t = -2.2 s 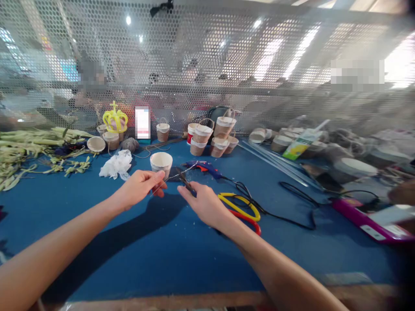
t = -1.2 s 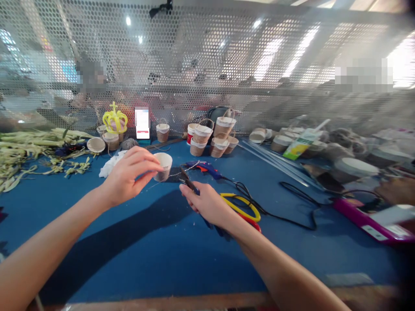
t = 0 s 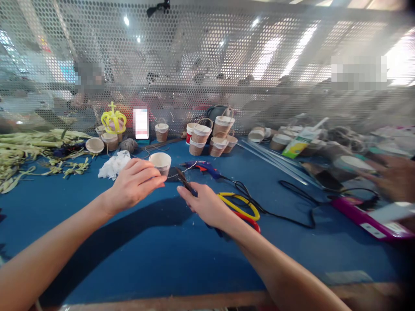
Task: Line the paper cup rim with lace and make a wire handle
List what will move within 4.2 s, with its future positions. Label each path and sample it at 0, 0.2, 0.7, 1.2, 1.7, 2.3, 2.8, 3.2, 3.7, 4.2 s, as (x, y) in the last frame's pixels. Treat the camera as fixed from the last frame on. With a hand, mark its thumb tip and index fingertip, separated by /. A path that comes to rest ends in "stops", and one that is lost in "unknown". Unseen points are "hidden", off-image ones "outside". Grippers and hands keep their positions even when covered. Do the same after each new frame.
thin twisted silver wire: (174, 176) (173, 176) (175, 176) (178, 176) (178, 177) (178, 175) (181, 173) (179, 175) (179, 175) (182, 172)
left hand: (161, 183)/(167, 182) (164, 177)/(161, 181) (167, 178)/(164, 182) (162, 183)/(171, 182) (168, 180)/(165, 182) (166, 180)/(163, 185) (160, 182)/(169, 179) (170, 183)/(164, 190) (163, 189)/(170, 188) (162, 187)/(170, 175)
right hand: (177, 187)/(187, 200) (177, 187)/(184, 198) (172, 192)/(178, 200) (176, 188)/(182, 200) (175, 189)/(179, 199) (176, 189)/(182, 200) (179, 186)/(184, 198) stops

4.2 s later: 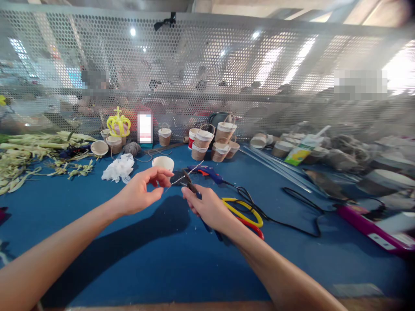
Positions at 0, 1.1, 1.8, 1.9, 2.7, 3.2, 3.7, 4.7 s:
pliers with dark blue handles: (197, 194) (195, 196) (193, 199) stops
left hand: (165, 190)/(173, 178) (170, 189)/(168, 193) (165, 187)/(174, 184) (166, 189)/(172, 187) (171, 185)/(169, 181) (167, 182)/(165, 186) (170, 190)/(169, 185) (166, 189)/(168, 189)
right hand: (182, 187)/(186, 199) (179, 189)/(185, 199) (179, 193)/(183, 205) (176, 195)/(182, 207) (179, 192)/(184, 203) (177, 195)/(182, 206) stops

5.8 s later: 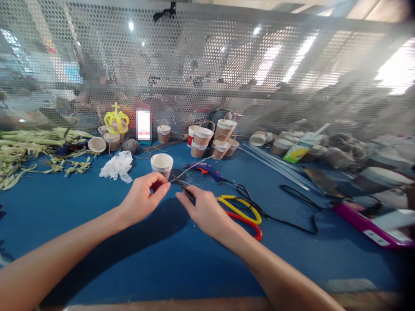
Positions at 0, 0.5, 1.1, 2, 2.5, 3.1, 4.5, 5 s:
thin twisted silver wire: (189, 168) (190, 163) (189, 162) (193, 162) (192, 163) (171, 207) (174, 173) (173, 180)
pliers with dark blue handles: (191, 199) (191, 199) (191, 199) (192, 197) (191, 197) (195, 224) (199, 192) (198, 191)
left hand: (169, 185)/(166, 190) (172, 185)/(165, 194) (167, 188)/(167, 190) (172, 183)/(168, 191) (176, 187)/(164, 195) (163, 187)/(177, 190) stops
right hand: (177, 192)/(182, 201) (178, 194)/(183, 201) (177, 194)/(183, 204) (180, 191)/(185, 197) (179, 192)/(183, 197) (178, 241)/(183, 252) (181, 188)/(186, 192) (182, 186)/(189, 192)

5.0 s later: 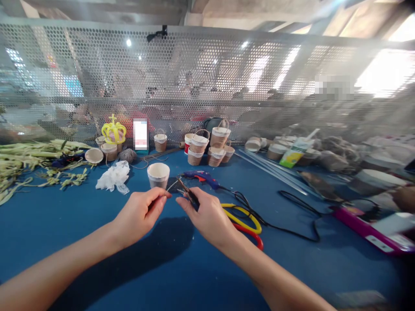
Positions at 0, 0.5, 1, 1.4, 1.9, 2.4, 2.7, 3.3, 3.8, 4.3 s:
thin twisted silver wire: (168, 190) (157, 200) (157, 201) (159, 198) (158, 197) (161, 195) (161, 195) (135, 221) (131, 231) (159, 195)
pliers with dark blue handles: (194, 201) (188, 209) (187, 210) (186, 207) (186, 208) (186, 210) (184, 212) (188, 211) (187, 214) (184, 210)
left hand: (166, 199)/(171, 198) (169, 191)/(168, 202) (168, 192)/(167, 201) (163, 191)/(165, 196) (166, 193)/(163, 199) (164, 194)/(164, 196) (160, 198)/(163, 198) (165, 198)/(159, 204) (164, 206)/(162, 213) (162, 198)/(165, 200)
right hand: (177, 196)/(185, 202) (173, 206)/(178, 209) (171, 206)/(177, 211) (170, 208)/(178, 205) (169, 210)/(179, 210) (169, 210)/(179, 213) (168, 212)/(177, 217) (169, 212)/(182, 215) (168, 221)/(182, 217) (168, 210)/(181, 214)

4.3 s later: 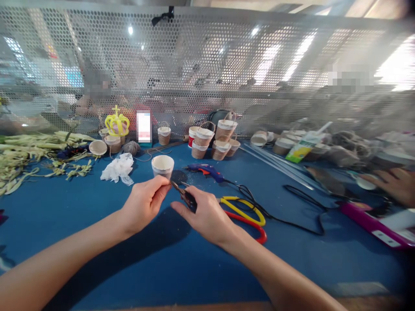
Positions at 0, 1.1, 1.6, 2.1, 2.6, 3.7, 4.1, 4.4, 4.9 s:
thin twisted silver wire: (165, 187) (146, 217) (146, 215) (163, 193) (162, 193) (166, 189) stops
pliers with dark blue handles: (190, 201) (194, 204) (192, 205) (193, 200) (192, 200) (195, 199) (196, 196) (197, 195) (199, 192)
left hand: (168, 189)/(171, 191) (171, 194)/(169, 201) (171, 193)/(169, 202) (173, 187)/(174, 197) (174, 185)/(171, 198) (168, 187)/(173, 200) (168, 187)/(169, 198) stops
right hand: (174, 201)/(187, 205) (175, 207)/(187, 208) (176, 207)/(188, 209) (177, 200)/(186, 202) (176, 201)/(188, 205) (177, 199)/(187, 205) (179, 196)/(187, 201) (180, 194)/(187, 199) (181, 192)/(188, 197)

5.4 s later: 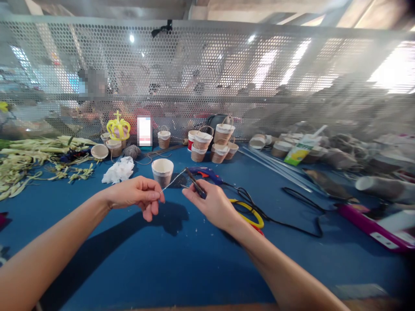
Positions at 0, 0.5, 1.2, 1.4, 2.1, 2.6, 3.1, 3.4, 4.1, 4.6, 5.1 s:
thin twisted silver wire: (167, 187) (169, 186) (165, 159) (166, 163) (171, 175) (172, 171) (176, 200) (172, 201) (169, 198) (170, 202) (168, 202)
pliers with dark blue handles: (200, 190) (202, 188) (200, 147) (192, 145) (182, 150) (174, 154) stops
left hand: (162, 195)/(161, 203) (163, 197)/(158, 204) (151, 176)/(153, 178) (150, 172)/(148, 177) (152, 179)/(149, 183) (151, 171)/(150, 176) (164, 178)/(164, 179) (162, 174)/(158, 174) (158, 168)/(155, 172) (157, 168)/(153, 172) (156, 164)/(151, 169)
right hand: (184, 189)/(192, 195) (186, 187)/(193, 193) (188, 141)/(190, 147) (176, 141)/(184, 146) unknown

